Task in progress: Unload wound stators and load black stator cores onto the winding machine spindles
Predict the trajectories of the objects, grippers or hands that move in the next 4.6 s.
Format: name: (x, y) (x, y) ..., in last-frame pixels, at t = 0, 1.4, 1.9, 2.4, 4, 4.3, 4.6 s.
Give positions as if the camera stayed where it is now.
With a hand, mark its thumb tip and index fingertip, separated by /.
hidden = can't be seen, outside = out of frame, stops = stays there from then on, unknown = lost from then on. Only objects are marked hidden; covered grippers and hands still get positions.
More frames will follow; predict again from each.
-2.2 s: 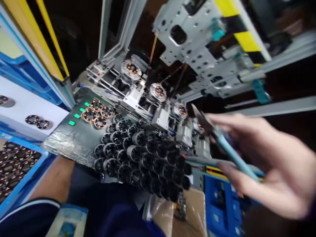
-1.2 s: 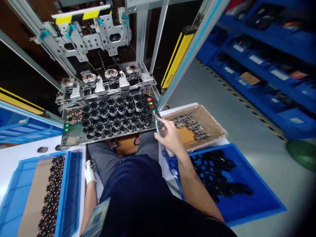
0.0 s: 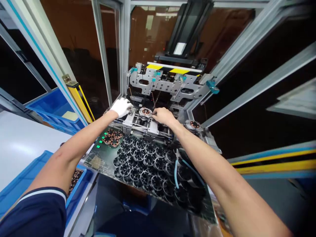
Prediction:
copper-wound stator: (129, 107) (94, 146) (103, 149) hidden (103, 148) stops
copper-wound stator: (145, 112) (104, 151) (110, 152) stops
copper-wound stator: (168, 118) (168, 118) (168, 118) (169, 118) (130, 116) (94, 158) (97, 158)
copper-wound stator: (194, 124) (194, 124) (194, 124) (195, 125) (189, 123) (107, 173) (103, 164)
left hand: (130, 109)/(131, 107) (94, 152)/(88, 149) (104, 155)/(104, 150) (169, 123)/(169, 117) (134, 130)/(123, 126) (97, 164)/(93, 160) (96, 164)/(97, 157)
right hand: (150, 116)/(153, 114) (105, 157)/(107, 151) (139, 150)/(133, 141) (201, 130)/(205, 127) (186, 133)/(185, 135) (106, 181)/(112, 177) (101, 178)/(102, 169)

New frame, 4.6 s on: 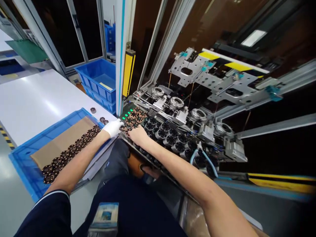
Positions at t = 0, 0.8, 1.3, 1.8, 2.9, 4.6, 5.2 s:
black and silver stator core: hidden (162, 128) (173, 103) (166, 98) (165, 99) (182, 134) (172, 85)
black and silver stator core: hidden (173, 142) (200, 119) (189, 113) (191, 113) (194, 140) (189, 95)
left hand: (121, 131)/(123, 126) (160, 139)/(160, 135) (168, 104)/(169, 99) (165, 105)/(165, 94) (169, 105)/(164, 95) (179, 145)/(180, 125) (168, 91)/(172, 79)
right hand: (126, 141)/(127, 135) (167, 146)/(168, 145) (188, 121)/(196, 114) (181, 115)/(189, 110) (181, 113)/(190, 111) (189, 152)/(197, 130) (185, 101)/(191, 92)

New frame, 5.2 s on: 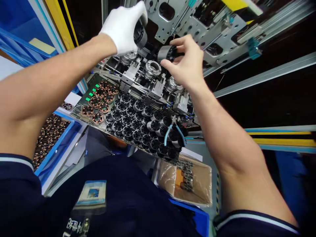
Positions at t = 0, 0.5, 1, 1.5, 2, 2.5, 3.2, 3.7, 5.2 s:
black and silver stator core: (140, 34) (131, 44) (130, 47) stops
black and silver stator core: (167, 55) (159, 62) (157, 64) (154, 63) stops
black and silver stator core: hidden hidden hidden hidden hidden (138, 101) (164, 69) (158, 77) (203, 131)
black and silver stator core: hidden hidden hidden hidden hidden (159, 118) (208, 93) (196, 100) (298, 179)
left hand: (138, 49)/(142, 24) (129, 56)/(134, 39) (143, 45)/(137, 41) (134, 68)/(138, 43) (136, 78)/(143, 45) (141, 111)/(145, 96) (173, 89)/(175, 66) (165, 91)/(168, 75) (253, 201)/(282, 134)
right hand: (162, 65)/(169, 48) (155, 71)/(158, 57) (155, 71)/(155, 59) (146, 79)/(153, 60) (162, 97)/(161, 84) (152, 122)/(153, 109) (193, 99)/(203, 87) (187, 103)/(196, 95) (270, 193)/(311, 168)

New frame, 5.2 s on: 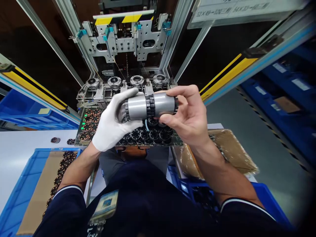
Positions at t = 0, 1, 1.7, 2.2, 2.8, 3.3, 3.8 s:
black and silver stator core: (137, 107) (145, 109) (141, 66) (136, 75) (138, 76) (138, 79) (138, 79)
black and silver stator core: (163, 105) (170, 108) (171, 66) (165, 74) (160, 79) stops
left hand: (145, 130)/(137, 89) (154, 124)/(150, 94) (146, 81)/(145, 57) (139, 84)/(135, 71) (140, 86)/(137, 70) (139, 93)/(140, 74) (96, 90)/(93, 78)
right hand: (157, 120)/(167, 95) (165, 123)/(171, 98) (167, 75)/(171, 60) (165, 79)/(162, 71) (162, 88)/(161, 79) (160, 89)/(159, 77) (160, 89)/(158, 75)

